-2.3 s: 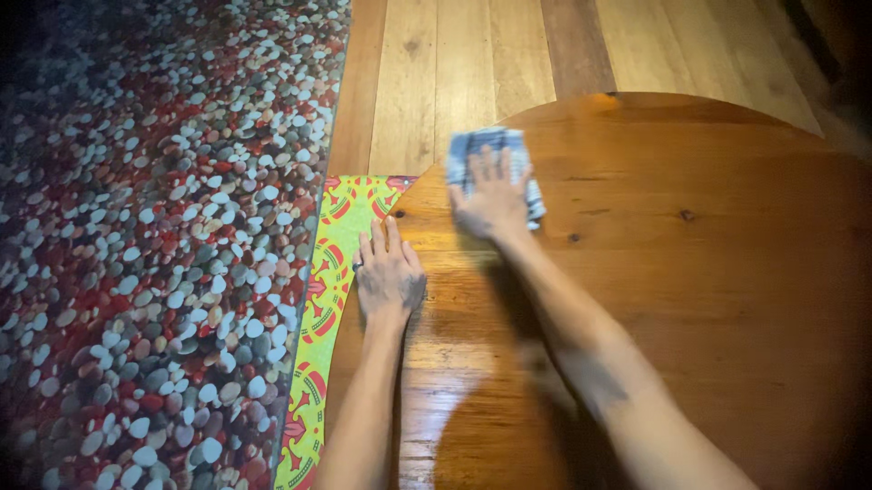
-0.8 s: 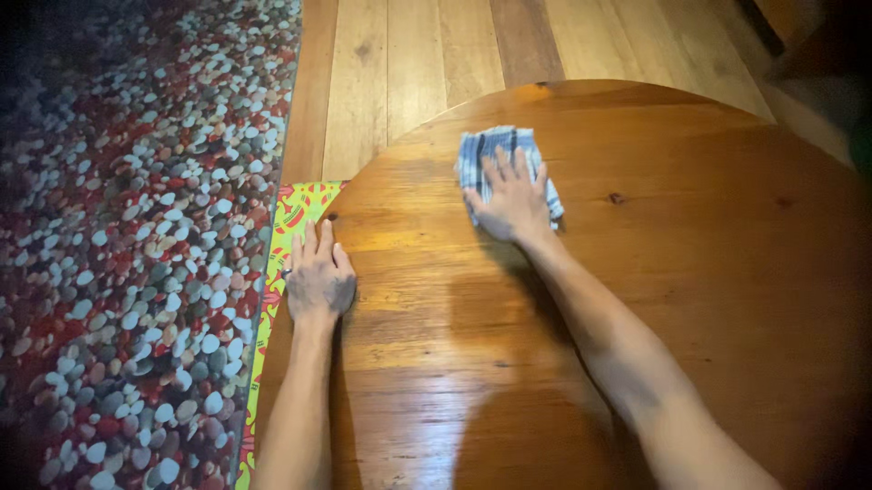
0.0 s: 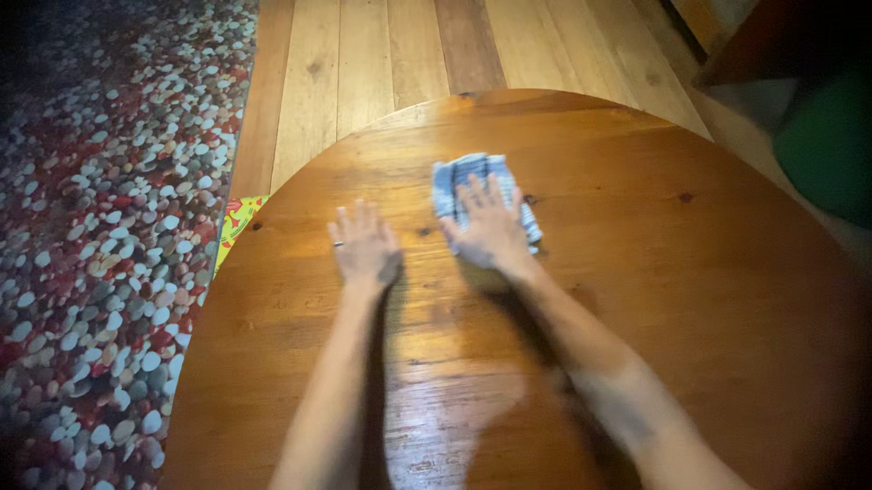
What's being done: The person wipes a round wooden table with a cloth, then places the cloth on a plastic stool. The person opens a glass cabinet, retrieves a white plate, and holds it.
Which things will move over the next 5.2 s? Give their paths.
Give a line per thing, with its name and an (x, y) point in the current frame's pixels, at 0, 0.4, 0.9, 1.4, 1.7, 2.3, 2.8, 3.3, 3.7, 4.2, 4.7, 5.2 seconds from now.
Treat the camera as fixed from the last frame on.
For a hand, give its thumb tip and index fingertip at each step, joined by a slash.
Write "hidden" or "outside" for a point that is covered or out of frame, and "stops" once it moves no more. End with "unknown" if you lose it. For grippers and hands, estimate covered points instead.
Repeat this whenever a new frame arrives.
blue and white checked cloth: (482, 204) (491, 159) (537, 194) (538, 146) (533, 186) (622, 147) (623, 181) (596, 129) (572, 158) (582, 127) (606, 118) (566, 107)
left hand: (387, 224)/(370, 198) (424, 218)/(393, 194) (428, 219)/(409, 193) (482, 208)/(455, 179) (461, 207)/(431, 178) (464, 206)/(431, 178) (468, 208)/(437, 179) (467, 204)/(436, 177) (496, 198)/(474, 179) (603, 149)/(602, 118) (627, 146)/(631, 116) (597, 123)/(588, 95)
right hand: (445, 221)/(463, 185) (451, 170)/(472, 137) (501, 210)/(516, 172) (500, 157)/(520, 122) (501, 212)/(512, 171) (583, 149)/(606, 116) (584, 194)/(604, 155) (558, 137)/(581, 103) (620, 157)/(630, 129) (640, 161)/(652, 135) (640, 162)/(655, 133) (641, 158)/(659, 131)

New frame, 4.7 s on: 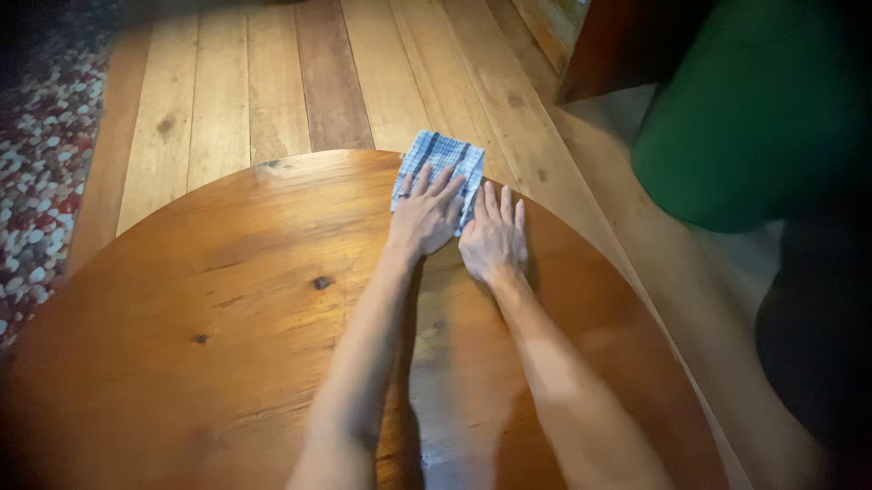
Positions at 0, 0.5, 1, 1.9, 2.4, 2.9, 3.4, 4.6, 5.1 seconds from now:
blue and white checked cloth: (437, 180) (401, 173) (373, 171) (390, 181) (388, 168) (434, 174) (362, 218) (303, 190) (341, 181)
left hand: (458, 204)/(459, 175) (429, 186)/(420, 159) (404, 181)/(389, 153) (418, 195)/(405, 164) (417, 173)/(406, 147) (458, 192)/(451, 163) (389, 238)/(377, 207) (331, 201)/(317, 173) (369, 195)/(359, 167)
right hand: (471, 218)/(483, 187) (471, 215)/(486, 186) (473, 215)/(488, 185) (472, 213)/(487, 183) (474, 215)/(489, 186) (472, 218)/(483, 188) (469, 226)/(480, 196) (382, 234)/(400, 197) (388, 230)/(397, 196)

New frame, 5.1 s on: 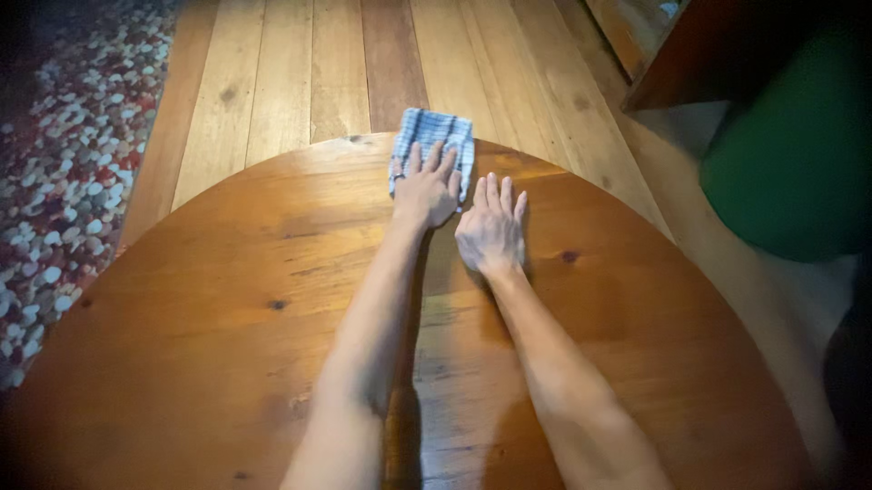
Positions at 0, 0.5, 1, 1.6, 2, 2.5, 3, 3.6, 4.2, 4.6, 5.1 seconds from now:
blue and white checked cloth: (432, 157) (406, 190) (394, 162) (421, 155) (367, 179) (440, 151) (386, 182) (339, 168) (411, 173) (319, 180) (387, 186)
left hand: (457, 175)/(451, 146) (427, 216)/(426, 186) (420, 170)/(411, 144) (448, 172)/(439, 146) (396, 192)/(383, 163) (463, 171)/(459, 144) (418, 197)/(409, 166) (369, 177)/(354, 152) (431, 197)/(427, 170) (345, 182)/(331, 160) (415, 203)/(405, 175)
right hand: (472, 211)/(485, 180) (474, 214)/(489, 182) (476, 214)/(490, 184) (462, 209)/(475, 178) (479, 208)/(493, 178) (479, 207)/(494, 177) (481, 207)/(496, 178) (469, 211)/(486, 181) (447, 220)/(458, 190) stops

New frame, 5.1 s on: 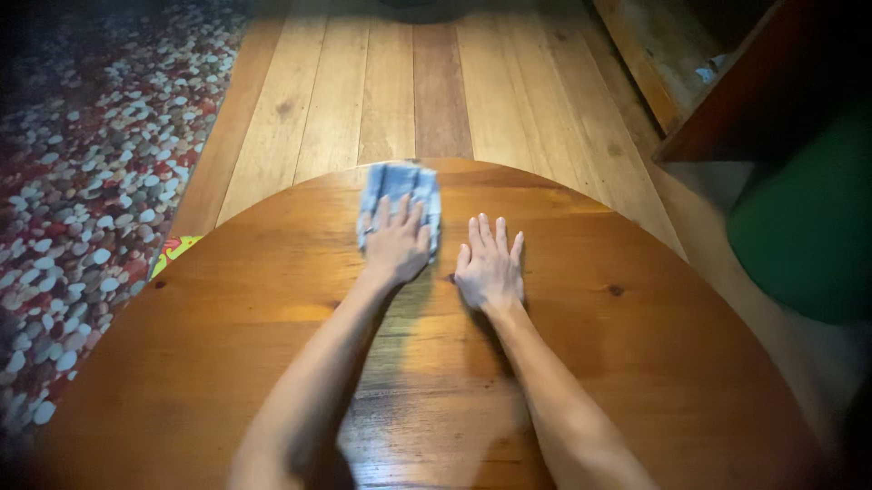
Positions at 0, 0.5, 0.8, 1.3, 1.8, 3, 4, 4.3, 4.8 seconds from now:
blue and white checked cloth: (399, 210) (291, 200) (262, 218) (399, 188) (266, 203) (272, 204) (549, 208) (546, 216) (347, 223)
left hand: (427, 229)/(417, 199) (326, 198)/(302, 176) (295, 208)/(269, 187) (421, 210)/(411, 177) (302, 203)/(257, 179) (303, 201)/(273, 178) (573, 232)/(562, 197) (567, 242)/(555, 206) (377, 237)/(355, 206)
right hand: (463, 246)/(477, 218) (462, 248)/(476, 219) (459, 246)/(472, 216) (453, 245)/(466, 215) (454, 246)/(467, 214) (455, 248)/(470, 218) (587, 288)/(603, 260) (593, 296)/(611, 269) (589, 289)/(603, 262)

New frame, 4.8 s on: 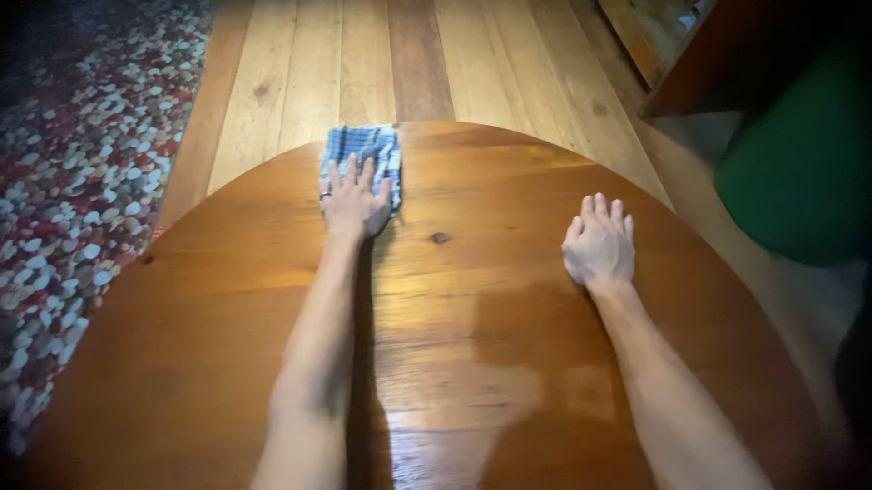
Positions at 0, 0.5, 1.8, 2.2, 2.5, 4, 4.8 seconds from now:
blue and white checked cloth: (361, 170) (248, 199) (317, 179) (435, 185) (567, 189) (314, 212) (353, 205)
left hand: (388, 181)/(368, 157) (276, 191)/(245, 173) (349, 185)/(323, 165) (465, 195)/(441, 169) (595, 211)/(579, 179) (340, 222)/(322, 198) (374, 220)/(361, 195)
right hand: (580, 217)/(594, 194) (557, 207)/(576, 186) (476, 226)/(488, 198) (552, 255)/(566, 227) (616, 262)/(635, 236) (385, 245)/(406, 215) (394, 244)/(407, 218)

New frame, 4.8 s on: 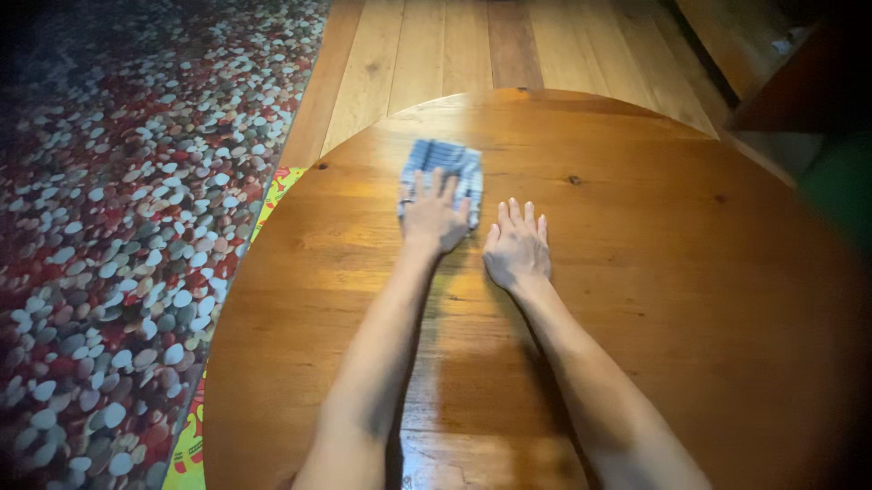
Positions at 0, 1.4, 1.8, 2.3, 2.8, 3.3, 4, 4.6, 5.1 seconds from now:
blue and white checked cloth: (441, 185) (535, 229) (361, 227) (535, 222) (606, 237) (680, 230) (638, 233) (808, 304) (566, 248)
left hand: (464, 202)/(449, 176) (554, 262)/(544, 227) (408, 232)/(374, 213) (569, 237)/(540, 207) (626, 264)/(609, 229) (719, 250)/(694, 209) (672, 251)/(641, 217) (832, 345)/(822, 302) (606, 267)/(577, 230)
right hand: (494, 229)/(505, 204) (588, 284)/(601, 253) (610, 289)/(626, 257) (670, 305)/(684, 274) (697, 312)/(719, 281) (789, 335)/(810, 307) (806, 357)/(831, 331) (826, 367)/(850, 342) (694, 334)/(712, 302)

